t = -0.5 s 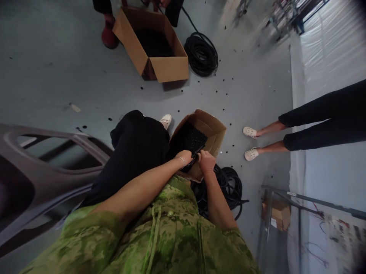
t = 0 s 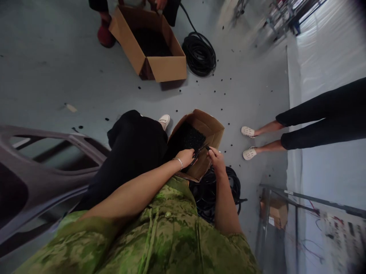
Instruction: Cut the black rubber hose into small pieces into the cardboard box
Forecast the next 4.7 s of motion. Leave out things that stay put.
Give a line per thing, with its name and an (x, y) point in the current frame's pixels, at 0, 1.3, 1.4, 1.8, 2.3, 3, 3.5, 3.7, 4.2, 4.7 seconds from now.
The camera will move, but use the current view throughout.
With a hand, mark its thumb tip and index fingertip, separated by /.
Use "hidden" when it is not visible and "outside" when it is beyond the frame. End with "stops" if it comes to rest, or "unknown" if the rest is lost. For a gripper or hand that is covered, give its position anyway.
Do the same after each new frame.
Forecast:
black-handled scissors: (197, 155) (198, 154) (198, 154) (196, 156) (194, 158) (194, 159) (192, 162) (191, 162) (194, 158) (197, 156)
black rubber hose: (208, 150) (207, 149) (207, 149) (205, 149) (203, 151) (201, 151) (197, 155) (197, 155) (203, 156) (210, 149)
left hand: (196, 158)/(193, 157) (197, 159)/(194, 157) (196, 159)/(194, 156) (195, 160)/(191, 160) (194, 161)/(190, 162) (194, 161)/(189, 162) (192, 165)/(189, 169) (192, 165)/(190, 169) (194, 160)/(191, 159) (196, 161)/(194, 159)
right hand: (209, 150)/(207, 148) (209, 148)/(206, 152) (209, 148)/(206, 152) (206, 149)/(205, 155) (205, 150)/(203, 154) (202, 150)/(199, 149) (197, 152)/(197, 152) (198, 153)/(198, 153) (202, 158)/(199, 154) (211, 150)/(208, 148)

